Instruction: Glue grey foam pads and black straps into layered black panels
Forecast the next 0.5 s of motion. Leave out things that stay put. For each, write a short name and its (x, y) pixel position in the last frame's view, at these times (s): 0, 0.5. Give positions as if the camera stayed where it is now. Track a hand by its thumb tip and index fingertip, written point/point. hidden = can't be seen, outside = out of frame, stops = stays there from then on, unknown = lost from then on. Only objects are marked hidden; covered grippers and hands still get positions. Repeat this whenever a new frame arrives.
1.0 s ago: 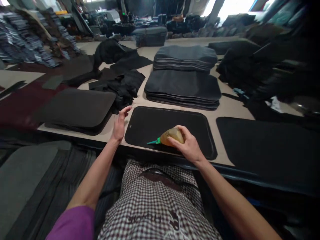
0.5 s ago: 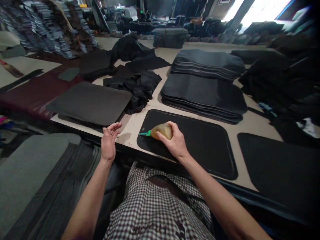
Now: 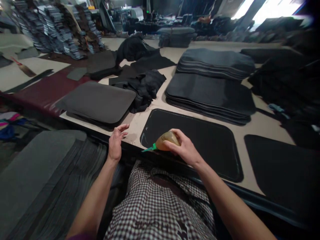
glue bottle with green nozzle: (166, 141) (171, 125)
left hand: (116, 129)/(126, 126) (131, 129)/(134, 126)
right hand: (165, 142)/(168, 134) (169, 125)/(176, 120)

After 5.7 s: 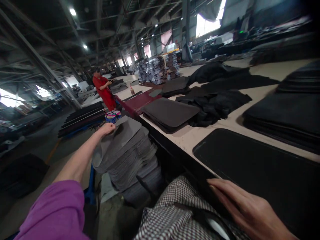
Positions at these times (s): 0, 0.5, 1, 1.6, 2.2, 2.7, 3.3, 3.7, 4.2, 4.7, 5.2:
grey foam pad: (116, 140) (109, 118) (166, 157) (199, 188) (228, 179) (257, 171) (314, 198) (288, 173) (271, 168) (268, 175) (278, 179)
left hand: (115, 125)/(114, 126) (100, 108)/(102, 109) (164, 178)/(164, 182) (156, 171)/(160, 178) unknown

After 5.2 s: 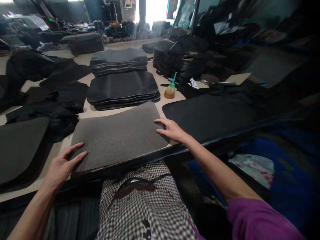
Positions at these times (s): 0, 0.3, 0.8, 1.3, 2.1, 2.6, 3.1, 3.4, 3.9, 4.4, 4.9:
glue bottle with green nozzle: (170, 91) (170, 91) (170, 91) (170, 91) (170, 91) (169, 91) (160, 85) (116, 111) (87, 138) (84, 140) (88, 135)
grey foam pad: (120, 138) (125, 134) (126, 138) stops
left hand: (86, 152)/(82, 144) (84, 153)/(82, 145) (81, 155)/(82, 148) (83, 154)/(84, 148) (98, 142)/(96, 130) (108, 139)/(105, 126) (107, 140)/(102, 126) (113, 143)/(107, 128) (119, 145)/(108, 131) (118, 145)/(108, 130) (116, 146)/(110, 133)
right hand: (156, 130)/(152, 122) (156, 131)/(153, 123) (154, 135)/(147, 132) (155, 134)/(149, 132) (168, 111)/(167, 107) (163, 96)/(172, 87) (154, 87)/(155, 77) (109, 115)/(110, 105) (78, 147)/(76, 132) (74, 149)/(70, 135) (81, 142)/(74, 131)

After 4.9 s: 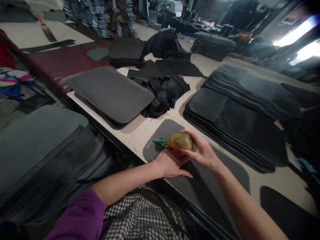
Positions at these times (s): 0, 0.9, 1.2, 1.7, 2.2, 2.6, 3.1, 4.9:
glue bottle with green nozzle: (179, 141) (193, 127) (200, 128) (241, 149) (313, 198) outside (204, 185) hidden
left hand: (193, 178)/(192, 154) (193, 163)/(189, 140) (193, 164)/(190, 143) (193, 163)/(191, 144) (190, 162)/(190, 144) (189, 160)/(189, 145) (159, 144)/(156, 143) (182, 158)/(182, 148)
right hand: (178, 148)/(180, 133) (189, 129)/(196, 119) (195, 130)/(203, 121) (231, 150)/(241, 142) (297, 193)/(314, 187) outside (193, 184)/(201, 169) unknown

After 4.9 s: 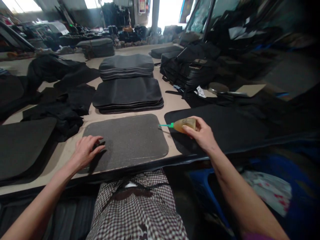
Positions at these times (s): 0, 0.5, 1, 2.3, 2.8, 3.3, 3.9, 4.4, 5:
glue bottle with green nozzle: hidden (191, 135) (192, 109) hidden (175, 98) stops
black strap: hidden hidden hidden hidden (73, 119) (65, 112) (35, 101) (45, 101) (136, 155)
left hand: (103, 146)/(102, 139) (110, 146)/(108, 141) (102, 146)/(102, 142) (76, 126)/(79, 126) (66, 119)/(70, 114) (55, 113)/(56, 109) (17, 90)/(17, 83) (27, 107)/(27, 94) (125, 124)/(124, 127)

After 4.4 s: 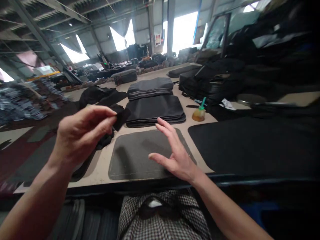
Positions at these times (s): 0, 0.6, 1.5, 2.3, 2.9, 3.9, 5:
black strap: (122, 119) (164, 165) (169, 151) (166, 150) (167, 150) (166, 150) (163, 151)
left hand: (115, 122)/(114, 115) (152, 136)/(151, 139) (159, 130)/(160, 131) (164, 138)/(161, 136) (163, 137)/(162, 132) (161, 131)/(161, 127) (101, 120)/(96, 114)
right hand: (151, 156)/(156, 126) (174, 176)/(171, 171) (176, 161)/(175, 162) (173, 167)/(174, 168) (174, 167)/(169, 162) (173, 167)/(168, 164) unknown

